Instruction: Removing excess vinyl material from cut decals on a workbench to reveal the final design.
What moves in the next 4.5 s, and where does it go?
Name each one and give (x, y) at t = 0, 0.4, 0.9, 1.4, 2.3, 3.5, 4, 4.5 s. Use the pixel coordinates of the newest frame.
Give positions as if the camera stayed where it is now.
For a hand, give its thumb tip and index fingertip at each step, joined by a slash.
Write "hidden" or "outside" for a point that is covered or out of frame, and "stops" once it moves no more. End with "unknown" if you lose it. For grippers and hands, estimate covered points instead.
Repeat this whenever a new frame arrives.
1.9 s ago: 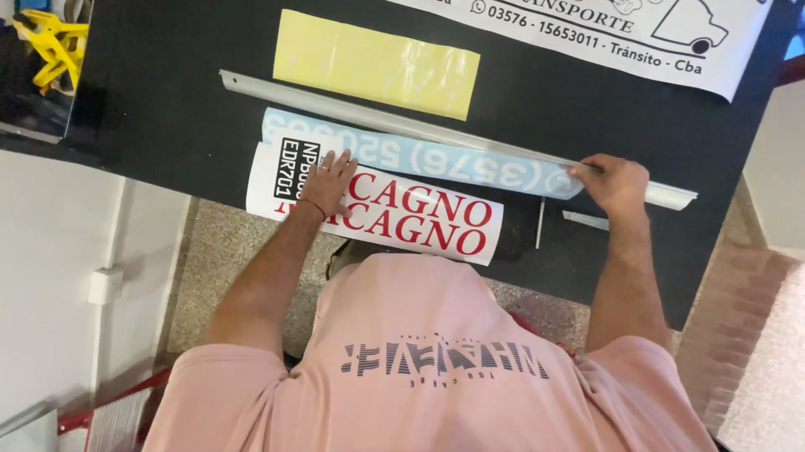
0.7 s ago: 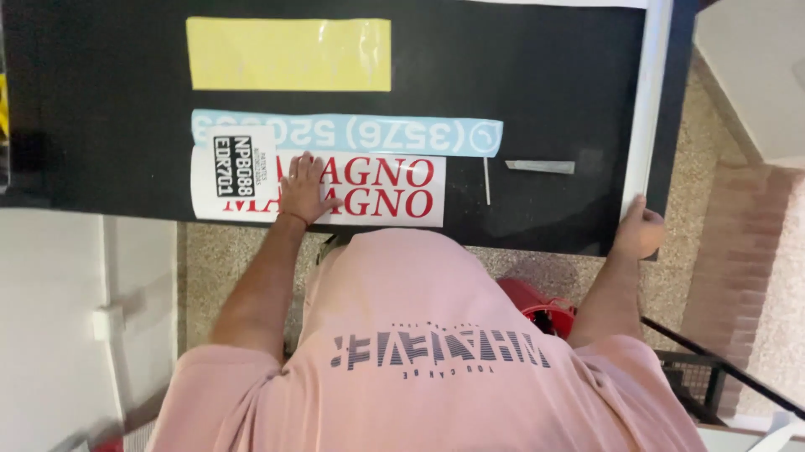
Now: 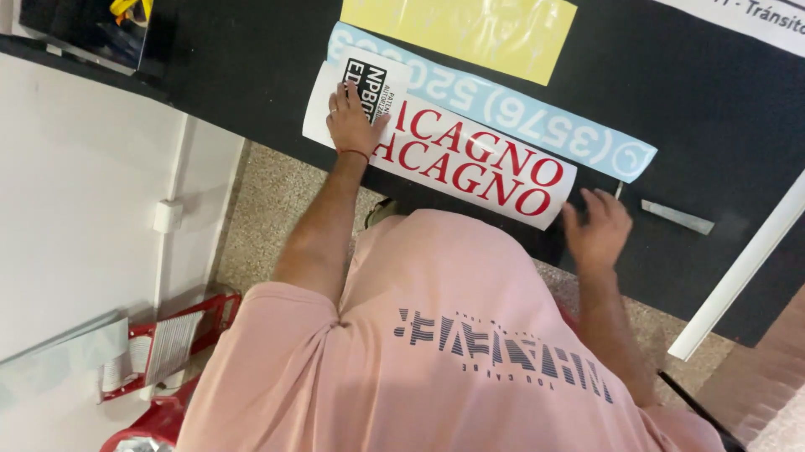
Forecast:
small black-and-white license number sticker: (369, 89) (360, 111) (275, 72) (329, 96) stops
white decal sheet with red MACAGNO lettering: (439, 148) (444, 158) (467, 156) (490, 168) (478, 164) stops
light blue phone number decal strip: (493, 104) (493, 104) (493, 104) (499, 113) (477, 106) (479, 106) (478, 107) (472, 109)
yellow vinyl sheet: (459, 28) (459, 28) (459, 28) (459, 28) (459, 28) (459, 28) (459, 28) (515, 70)
left hand: (391, 117)/(354, 83) (357, 125)/(323, 75) (276, 94)/(256, 74) (450, 141)/(445, 103) (421, 131)/(411, 102) (442, 125)/(436, 99) (447, 117)/(442, 96) (502, 100)/(503, 75)
right hand: (571, 206)/(588, 193) (521, 209)/(549, 184) (544, 222)/(572, 198) (565, 225)/(594, 205) (561, 207)/(586, 188) (599, 181)/(609, 166) (599, 185)/(606, 173) (566, 214)/(591, 201)

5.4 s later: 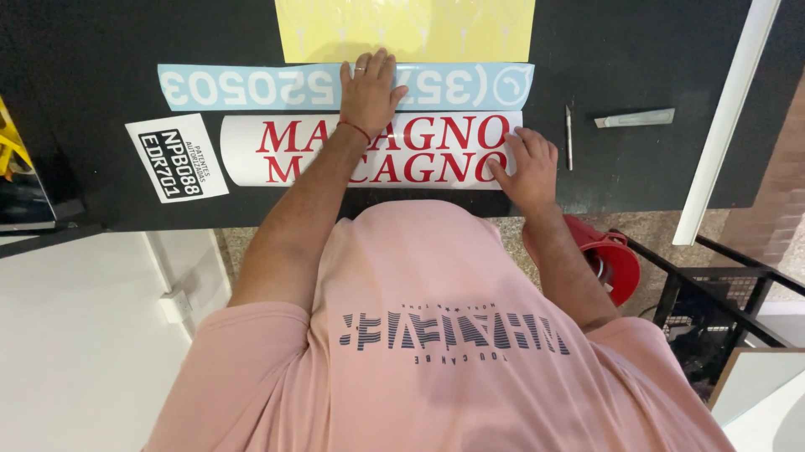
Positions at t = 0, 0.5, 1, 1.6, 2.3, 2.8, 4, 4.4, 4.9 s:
white decal sheet with red MACAGNO lettering: (372, 149) (372, 149) (372, 149) (372, 149) (372, 149) (372, 149) (372, 149) (381, 144) (387, 134)
left hand: (404, 86)/(392, 57) (343, 143)/(312, 82) (344, 147)/(317, 105) (368, 175)/(344, 143) (370, 172)/(347, 140) (369, 172)/(347, 140) (367, 172)/(345, 141) (278, 145)/(232, 134) (252, 167)/(248, 163)
right hand: (488, 159)/(508, 135) (491, 129)/(502, 68) (491, 131)/(494, 72) (486, 127)/(492, 75) (475, 130)/(480, 95) (475, 131)/(480, 94) (483, 133)/(488, 103) (511, 133)/(541, 111) (543, 157)/(544, 164)

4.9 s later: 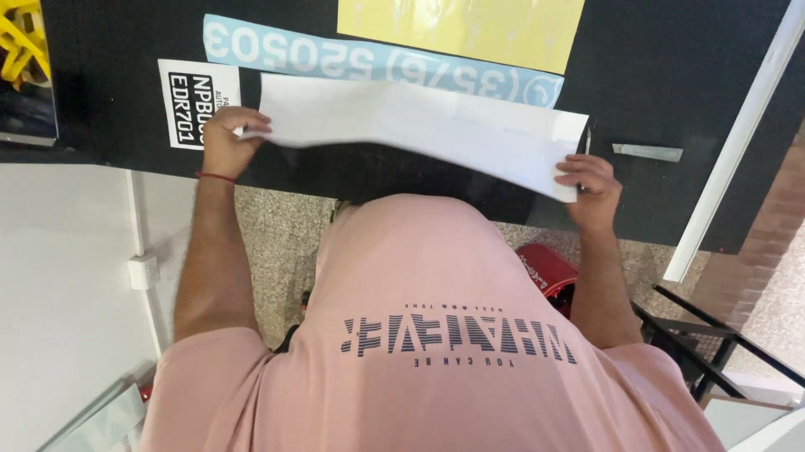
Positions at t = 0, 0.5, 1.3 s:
white decal sheet with red MACAGNO lettering: (413, 121) (404, 143) (402, 150)
left hand: (270, 130)/(268, 125) (267, 142)/(276, 133) outside
right hand: (552, 172)/(552, 178) (552, 181)/(533, 173) (419, 152)/(409, 146)

